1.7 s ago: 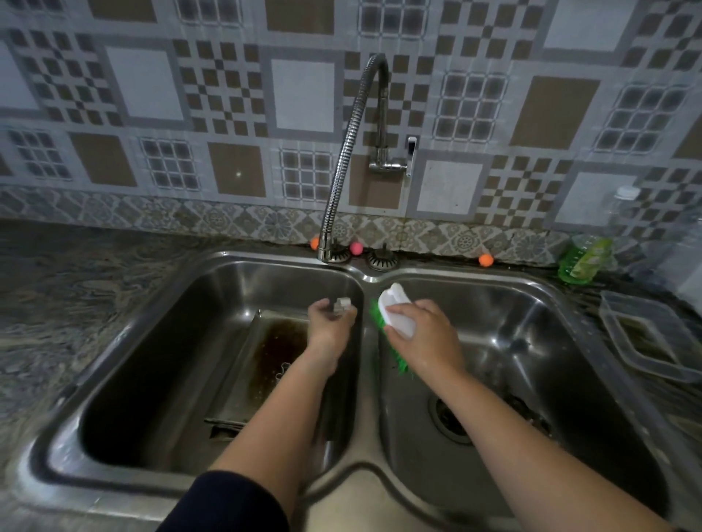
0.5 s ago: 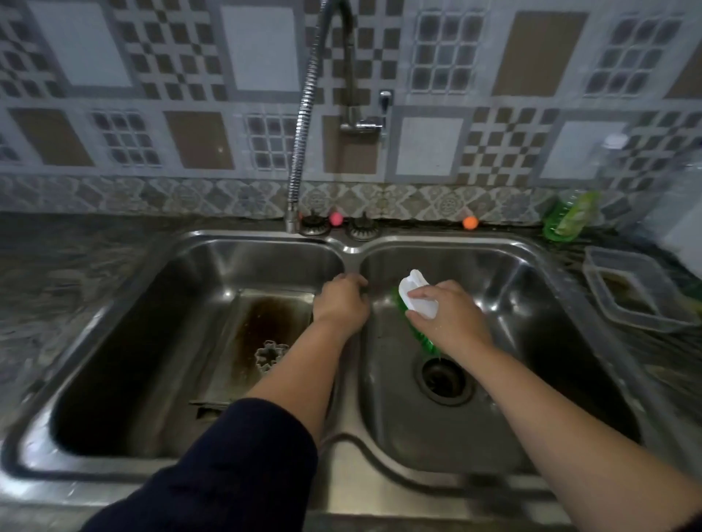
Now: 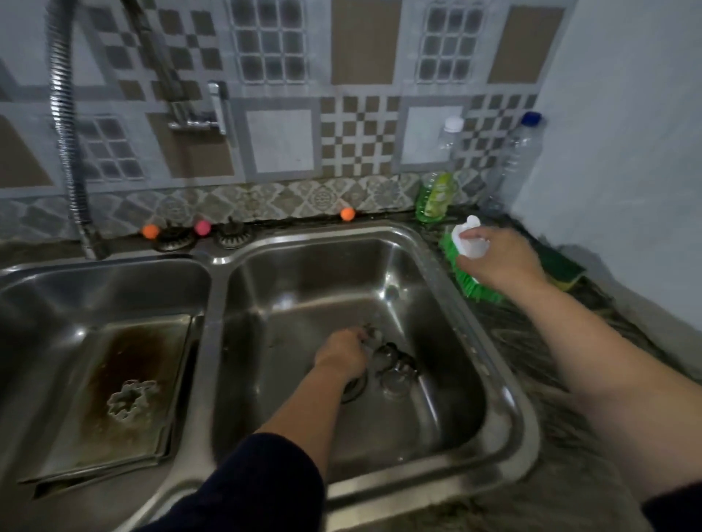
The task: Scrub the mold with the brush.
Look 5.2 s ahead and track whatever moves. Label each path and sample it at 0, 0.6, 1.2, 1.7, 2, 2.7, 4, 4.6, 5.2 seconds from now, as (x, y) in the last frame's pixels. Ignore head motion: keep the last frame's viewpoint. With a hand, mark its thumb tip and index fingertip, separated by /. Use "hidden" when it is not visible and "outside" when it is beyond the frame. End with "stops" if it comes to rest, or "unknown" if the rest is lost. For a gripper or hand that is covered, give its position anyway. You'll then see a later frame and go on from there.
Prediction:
white scrub brush with green bristles: (469, 252) (479, 254) (424, 244) (329, 300) (296, 312) (297, 293) (212, 309) (198, 314) (225, 295)
small shiny metal cookie mold: (373, 338) (374, 338) (367, 306) (310, 316) (278, 322) (256, 302) hidden hidden (202, 312)
left hand: (364, 346)/(366, 340) (378, 349)/(361, 325) (380, 313)/(366, 301) (322, 330)/(314, 309) (288, 336)/(279, 311) (254, 302)/(266, 322) (219, 329)/(205, 321) (205, 331)/(180, 298) (208, 329)/(187, 283)
right hand: (455, 257)/(457, 235) (469, 244)/(467, 240) (417, 251)/(412, 232) (332, 322)/(320, 304) (298, 334)/(285, 314) (291, 309)/(289, 282) (215, 338)/(200, 314) (202, 346)/(186, 321) (221, 324)/(211, 298)

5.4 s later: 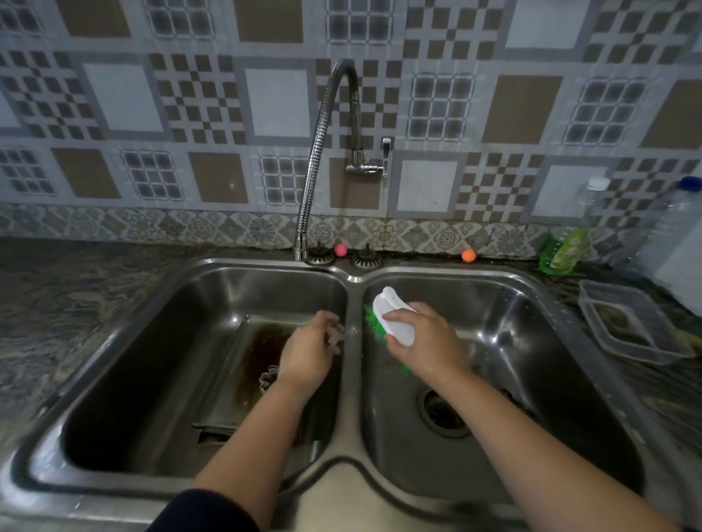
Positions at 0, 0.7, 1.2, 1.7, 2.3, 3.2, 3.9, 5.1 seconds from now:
white scrub brush with green bristles: (392, 318) (352, 336) (404, 335) (613, 317) (616, 307) (513, 322) (491, 319) (479, 326)
small shiny metal cookie mold: (335, 335) (286, 364) (254, 383) stops
round fluted metal cookie mold: (509, 430) (509, 430) (509, 430) (509, 430) (492, 394) (467, 339) (434, 338) (441, 324)
left hand: (331, 345)/(334, 314) (259, 390)/(258, 349) (351, 330)/(350, 317) (491, 399)/(487, 391) (536, 438)/(495, 396) (452, 323)/(479, 334) (458, 327)/(435, 328) (472, 346)/(439, 291)
right hand: (388, 338)/(382, 317) (350, 356)/(346, 334) (400, 353)/(395, 332) (607, 323)/(601, 310) (617, 304)/(609, 296) (511, 339)/(503, 319) (484, 334)/(477, 315) (479, 338)/(469, 319)

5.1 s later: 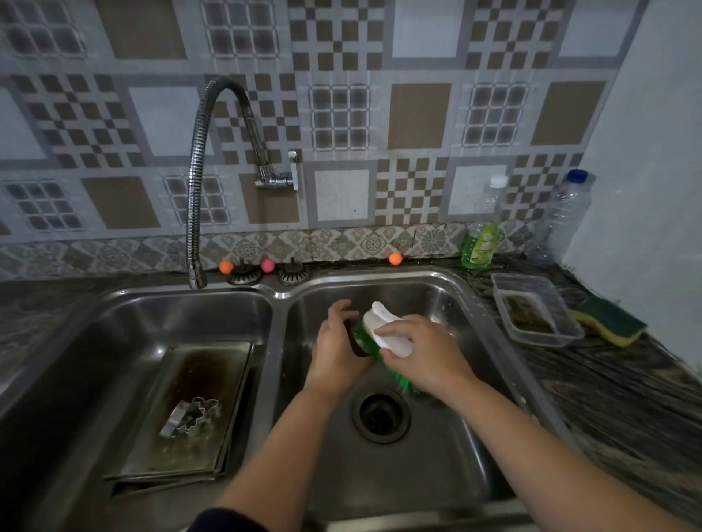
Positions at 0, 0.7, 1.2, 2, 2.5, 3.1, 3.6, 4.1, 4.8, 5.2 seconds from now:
white scrub brush with green bristles: (385, 335) (346, 340) (298, 327) (259, 363) (276, 359) (464, 304) (512, 304) (511, 301) (404, 329) (367, 342)
round fluted metal cookie mold: (356, 335) (312, 339) (257, 343) (184, 413) (185, 424) (187, 438) stops
dark figure-shaped metal cookie mold: (431, 391) (431, 391) (431, 391) (431, 391) (431, 391) (431, 391) (439, 387) (418, 357) (370, 340) (337, 343)
left hand: (383, 354)/(350, 303) (301, 326)/(334, 329) (233, 320)/(281, 323) (184, 447)/(174, 393) (213, 395)/(209, 370) (400, 377)/(393, 360) (459, 382)/(414, 362) (439, 342)/(424, 366) (360, 317)/(390, 326) (319, 317)/(361, 334)
right hand: (384, 347)/(375, 328) (343, 367)/(335, 344) (283, 352)/(278, 328) (241, 388)/(239, 364) (262, 384)/(260, 358) (461, 313)/(458, 294) (514, 307)/(512, 295) (515, 304)/(513, 291) (401, 339)/(399, 324) (363, 357)/(358, 338)

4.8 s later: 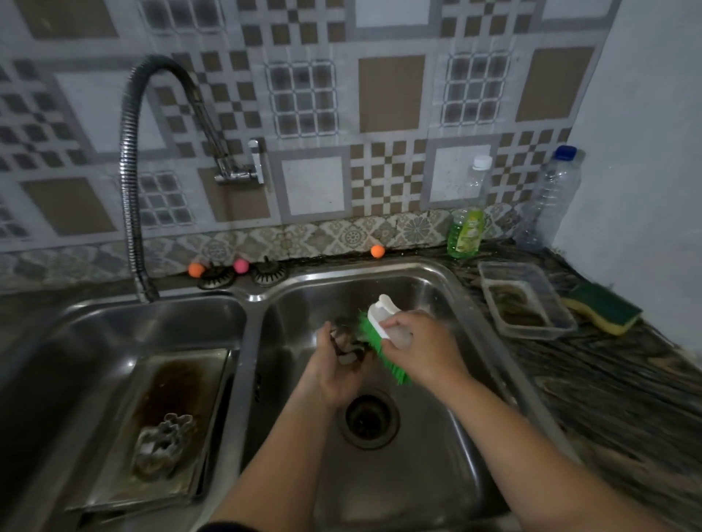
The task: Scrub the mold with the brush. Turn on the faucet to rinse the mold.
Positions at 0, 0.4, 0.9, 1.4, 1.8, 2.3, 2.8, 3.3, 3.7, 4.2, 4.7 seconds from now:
white scrub brush with green bristles: (386, 329) (346, 346) (321, 341) (323, 334) (348, 342) (439, 338) (577, 384) (604, 409) (604, 409) hidden hidden
dark figure-shaped metal cookie mold: (349, 344) (312, 351) (282, 346) (278, 354) (308, 344) (426, 372) (505, 413) (435, 433) (206, 452) (132, 419) (157, 415)
left hand: (337, 320)/(369, 328) (292, 323)/(339, 339) (268, 325)/(316, 336) (264, 322)/(285, 325) (342, 377)/(296, 311) (453, 400)/(413, 326) (533, 441)/(480, 371) (466, 449)/(418, 388) (245, 455)/(219, 423) (153, 410)/(134, 403) (171, 404)/(161, 395)
right hand: (381, 344)/(378, 327) (338, 367)/(333, 346) (306, 369)/(302, 345) (300, 361)/(298, 338) (333, 367)/(325, 346) (449, 374)/(439, 348) (596, 425)/(591, 395) (502, 416)/(493, 383) (266, 454)/(263, 421) (198, 438)/(219, 380) (194, 448)/(212, 392)

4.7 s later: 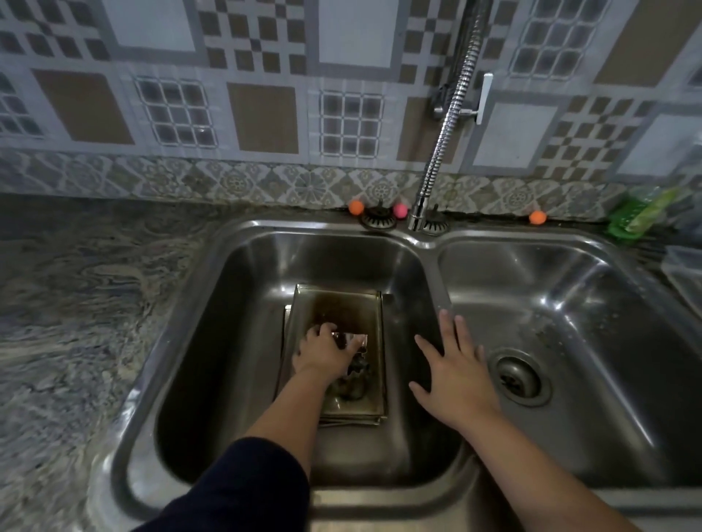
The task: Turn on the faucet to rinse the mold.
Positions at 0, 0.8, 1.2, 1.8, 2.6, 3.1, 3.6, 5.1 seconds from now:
dark figure-shaped metal cookie mold: (349, 341) (365, 333) (365, 333) (365, 333) (356, 339) (372, 308) (391, 311) (410, 295)
chrome faucet lever: (484, 99) (484, 99) (480, 85) (488, 111) (482, 113) stops
left hand: (360, 334)/(333, 323) (424, 183)/(441, 183) (430, 174)/(417, 125) (451, 188)/(450, 124) (345, 339)/(336, 323) (368, 309)/(365, 300) (389, 320)/(381, 291) (392, 300)/(401, 289)
right hand: (409, 377)/(416, 328) (467, 141)/(479, 125) (472, 76)/(481, 65) (480, 112)/(483, 102) (372, 332)/(357, 316) (374, 301)/(372, 302) (401, 297)/(401, 285) (414, 292)/(409, 271)

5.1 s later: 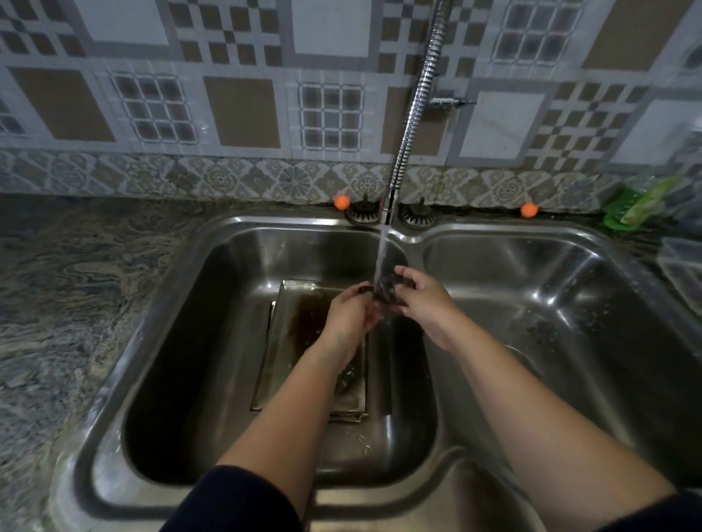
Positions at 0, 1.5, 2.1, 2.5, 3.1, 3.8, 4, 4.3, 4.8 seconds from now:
round fluted metal cookie mold: (346, 380) (346, 380) (346, 380) (346, 380) (343, 328) (350, 309) (363, 303) (375, 297) (369, 298)
dark figure-shaped metal cookie mold: (385, 291) (524, 389) (527, 399) (530, 408) stops
left hand: (371, 296)/(380, 284) (403, 295)/(409, 283) (386, 287)/(385, 280) (323, 345)/(323, 325) (344, 341)/(336, 323) (354, 320)/(348, 289) (361, 317)/(363, 286) (359, 299)/(369, 296) (355, 302)/(351, 282)
right hand: (394, 287)/(391, 266) (525, 405)/(527, 390) (445, 312)/(434, 296) (352, 353)/(338, 329) (349, 341)/(345, 308) (365, 303)/(358, 296) (375, 286)/(356, 295) (391, 282)/(369, 286) (383, 280)/(370, 277)

